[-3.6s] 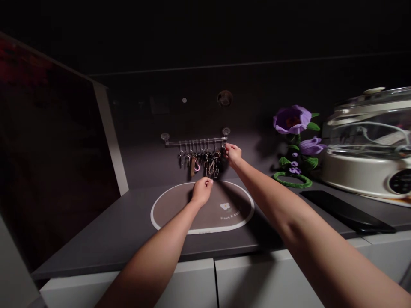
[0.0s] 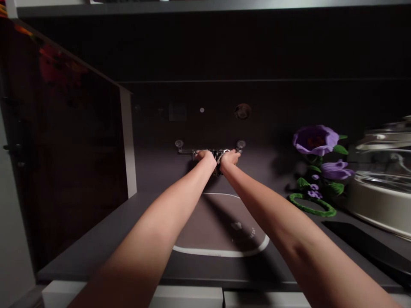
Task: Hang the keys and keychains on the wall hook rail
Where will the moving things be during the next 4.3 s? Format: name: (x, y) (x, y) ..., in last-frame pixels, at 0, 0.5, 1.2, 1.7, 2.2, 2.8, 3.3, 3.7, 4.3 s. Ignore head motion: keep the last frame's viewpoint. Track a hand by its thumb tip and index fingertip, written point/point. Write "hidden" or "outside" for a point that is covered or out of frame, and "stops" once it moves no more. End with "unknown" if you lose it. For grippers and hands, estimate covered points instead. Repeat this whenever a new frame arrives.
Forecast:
bunch of black and green keychains: (217, 161) (211, 186) (215, 212) (199, 222) stops
right hand: (233, 148)/(231, 150) (220, 170)/(213, 172) (235, 202)/(233, 200) (209, 201)/(211, 218) (235, 194)/(237, 223) (205, 183)/(202, 205) (185, 188)/(184, 188) (183, 198)/(180, 199) (182, 198)/(181, 198)

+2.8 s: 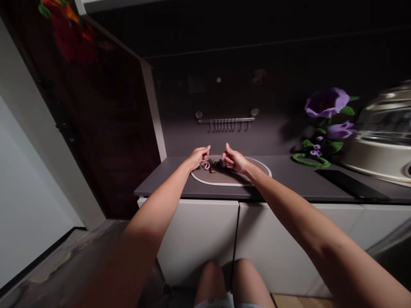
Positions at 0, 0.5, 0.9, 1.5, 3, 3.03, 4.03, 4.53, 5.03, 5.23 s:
small ring of silver keys: hidden (200, 164) (199, 163) (200, 163) (204, 156) (205, 155) (210, 134) stops
left hand: (210, 145)/(207, 155) (201, 153)/(201, 154) (200, 159)/(200, 161) (199, 157)/(200, 159) (201, 151)/(202, 153) (200, 151)/(202, 154) (201, 152)/(203, 157) (202, 153)/(203, 157) (202, 155)/(203, 159) (202, 157)/(203, 160)
right hand: (226, 143)/(225, 158) (208, 151)/(207, 151) (206, 158)/(204, 159) (206, 159)/(204, 159) (207, 150)/(208, 152) (207, 149)/(208, 151) (212, 129)/(212, 128) (212, 132)/(213, 133) unknown

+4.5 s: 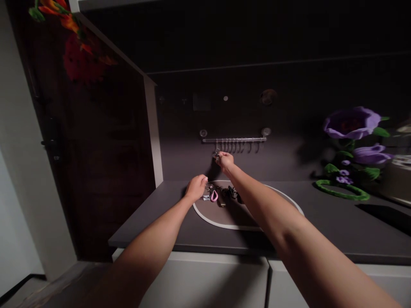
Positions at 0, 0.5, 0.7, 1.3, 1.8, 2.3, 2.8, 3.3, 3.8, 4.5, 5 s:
silver keys with metal clip: (207, 196) (207, 196) (207, 196) (205, 196) (205, 195) (205, 190) (205, 186) (205, 188) (211, 182) (225, 158) (222, 154)
left hand: (206, 178)/(207, 183) (207, 181)/(208, 186) (207, 184)/(208, 187) (207, 196)/(207, 192) (205, 197)/(206, 195) (207, 189)/(205, 189) (207, 180)/(206, 180) (208, 181)/(207, 181) (206, 171)/(208, 173) (211, 170)/(211, 176) (213, 175)/(213, 179)

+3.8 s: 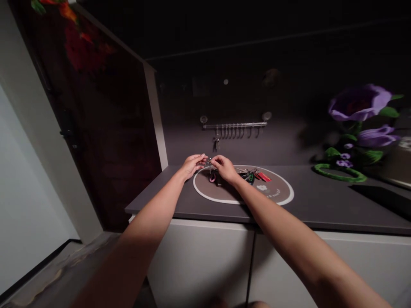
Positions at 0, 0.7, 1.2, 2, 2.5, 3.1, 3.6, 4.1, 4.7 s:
silver keys with metal clip: (209, 164) (224, 143) (222, 140) (221, 143) stops
left hand: (206, 154)/(207, 157) (210, 155)/(211, 160) (212, 159)/(213, 163) (210, 159)/(211, 163) (208, 162)/(209, 164) (206, 168)/(210, 167) (208, 170)/(208, 171) (207, 163)/(208, 165) (211, 154)/(210, 155)
right hand: (211, 161)/(212, 163) (226, 138)/(225, 140) (224, 134)/(224, 135) (222, 140)/(222, 140) (222, 144)/(223, 143) (217, 169)/(214, 168) (216, 170)/(212, 170) (215, 169)/(213, 169) (216, 161)/(213, 159)

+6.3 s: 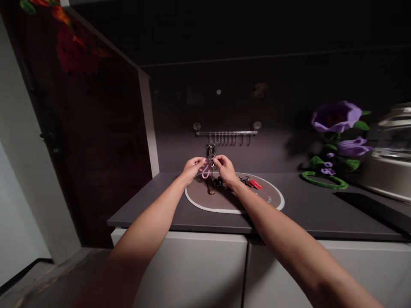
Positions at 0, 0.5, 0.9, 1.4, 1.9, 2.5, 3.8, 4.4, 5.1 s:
pink loop keychain: (206, 171) (216, 155) (214, 150) (215, 154) stops
left hand: (207, 160)/(206, 160) (210, 168)/(211, 170) (210, 171)/(212, 173) (209, 170)/(211, 172) (207, 170)/(209, 173) (205, 170)/(207, 171) (204, 178)/(205, 178) (204, 171)/(205, 173) (203, 165)/(206, 165)
right hand: (213, 159)/(214, 160) (222, 144)/(223, 145) (220, 143)/(221, 142) (219, 147)/(220, 145) (219, 146)/(221, 148) (222, 151)/(224, 147) (213, 175)/(209, 173) (212, 175)/(208, 173) (207, 176)/(206, 169)

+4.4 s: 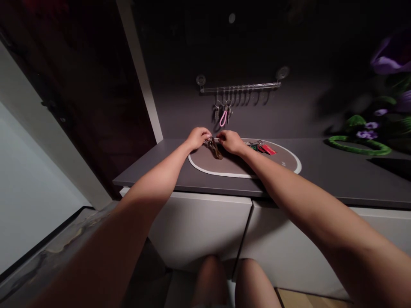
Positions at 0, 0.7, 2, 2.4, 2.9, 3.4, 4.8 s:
brown leather strap keychain: (215, 150) (216, 147) (215, 138) (226, 139) (234, 130) (236, 116) hidden
left hand: (210, 136)/(212, 138) (209, 129)/(212, 128) (213, 120)/(211, 118) (211, 120)/(213, 123) (220, 136)/(220, 140) (218, 138)/(219, 142) (216, 137)/(218, 140)
right hand: (220, 140)/(216, 138) (213, 141)/(212, 133) (214, 129)/(216, 129) (221, 123)/(223, 126) (233, 113)/(235, 116) (237, 98)/(237, 99) unknown

